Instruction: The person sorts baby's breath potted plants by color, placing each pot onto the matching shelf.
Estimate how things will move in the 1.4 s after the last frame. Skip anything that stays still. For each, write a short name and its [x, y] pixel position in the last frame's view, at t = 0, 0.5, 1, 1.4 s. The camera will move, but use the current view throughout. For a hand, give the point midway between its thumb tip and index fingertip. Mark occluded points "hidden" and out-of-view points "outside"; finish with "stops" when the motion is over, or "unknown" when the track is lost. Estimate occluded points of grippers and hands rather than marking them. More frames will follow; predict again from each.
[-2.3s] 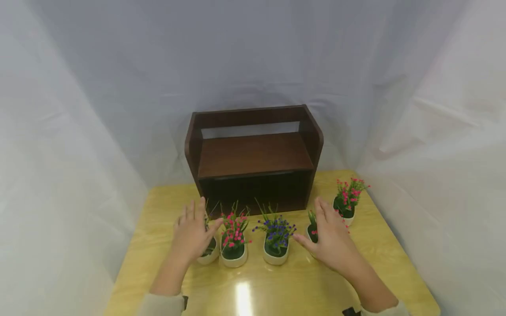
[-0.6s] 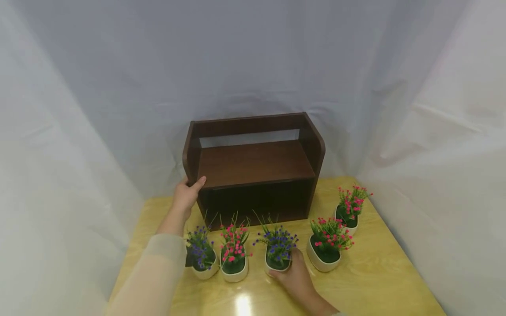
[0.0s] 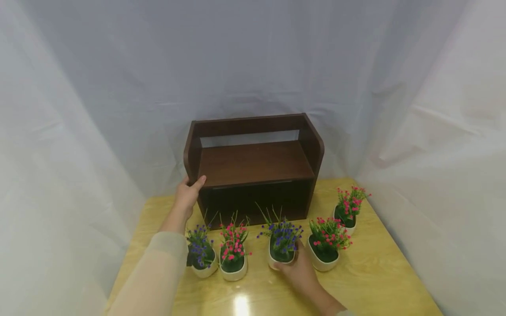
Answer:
purple flowers in white pot: [282, 245] [287, 221] [292, 197] [295, 174]
right hand: [277, 247] [282, 227] [285, 202] [285, 180]

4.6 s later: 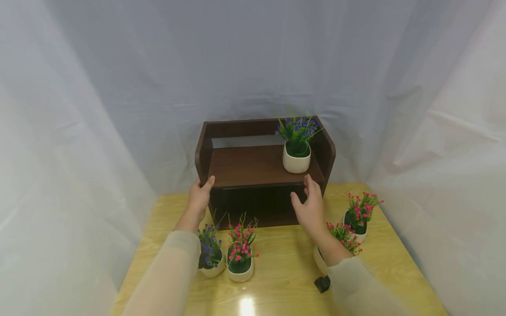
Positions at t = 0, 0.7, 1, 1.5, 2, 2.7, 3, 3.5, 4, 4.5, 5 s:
pink flowers with long grass in white pot: [240, 255] [240, 255] [240, 255] [240, 255] [241, 253] [242, 250] [245, 241] [244, 224] [244, 219] [240, 215] [239, 212]
right hand: [292, 183] [271, 242] [260, 260] [243, 266] [238, 259] [240, 254] [242, 246] [242, 229] [243, 223] [238, 217] [235, 214]

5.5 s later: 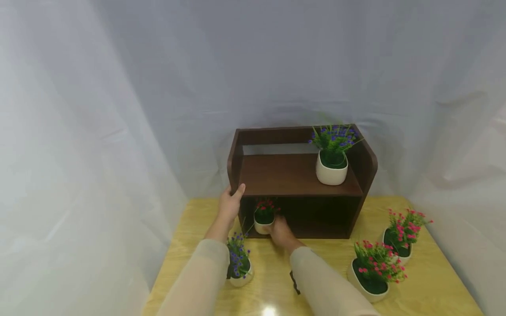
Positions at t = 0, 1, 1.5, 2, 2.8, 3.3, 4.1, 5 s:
right hand: [260, 218] [262, 216] [269, 216] [273, 231] [300, 273] [334, 293] [374, 281] [361, 273]

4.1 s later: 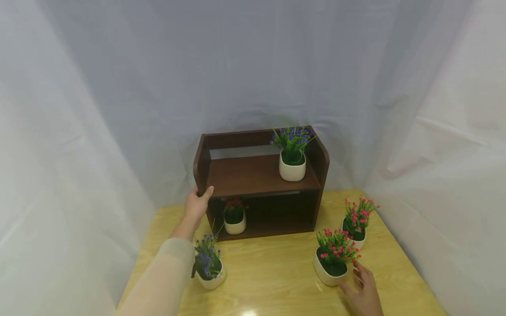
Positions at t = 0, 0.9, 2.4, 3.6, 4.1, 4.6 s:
bushy pink flowers in white pot: [334, 259] [333, 258] [300, 245] [273, 223] [268, 220] [264, 217]
right hand: [336, 267] [326, 261] [291, 250] [267, 225] [264, 224] [260, 221]

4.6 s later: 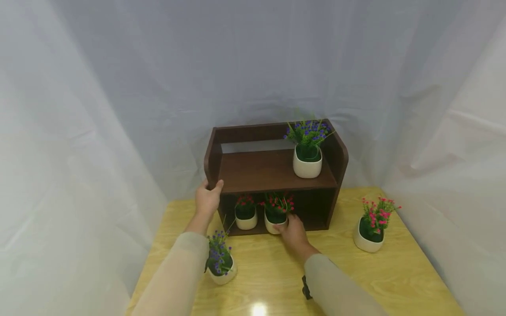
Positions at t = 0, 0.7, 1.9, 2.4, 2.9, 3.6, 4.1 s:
right hand: [271, 219] [269, 214] [275, 213] [283, 218] [298, 237] [325, 261] [348, 262]

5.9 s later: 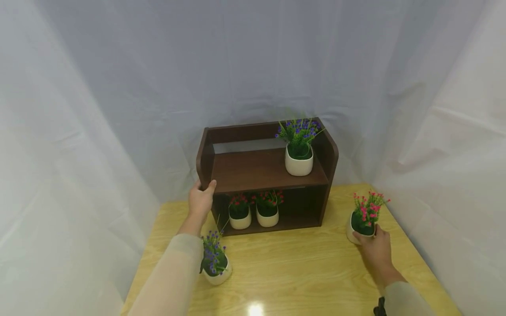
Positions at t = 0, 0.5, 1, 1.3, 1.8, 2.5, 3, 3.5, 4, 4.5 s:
pink flowers in white pot: [364, 220] [364, 220] [363, 223] [361, 226] [341, 231] [311, 232] [304, 223] [301, 217] [300, 213] [301, 210]
right hand: [354, 226] [354, 227] [354, 230] [352, 231] [334, 237] [306, 237] [300, 228] [293, 221] [296, 216] [294, 213]

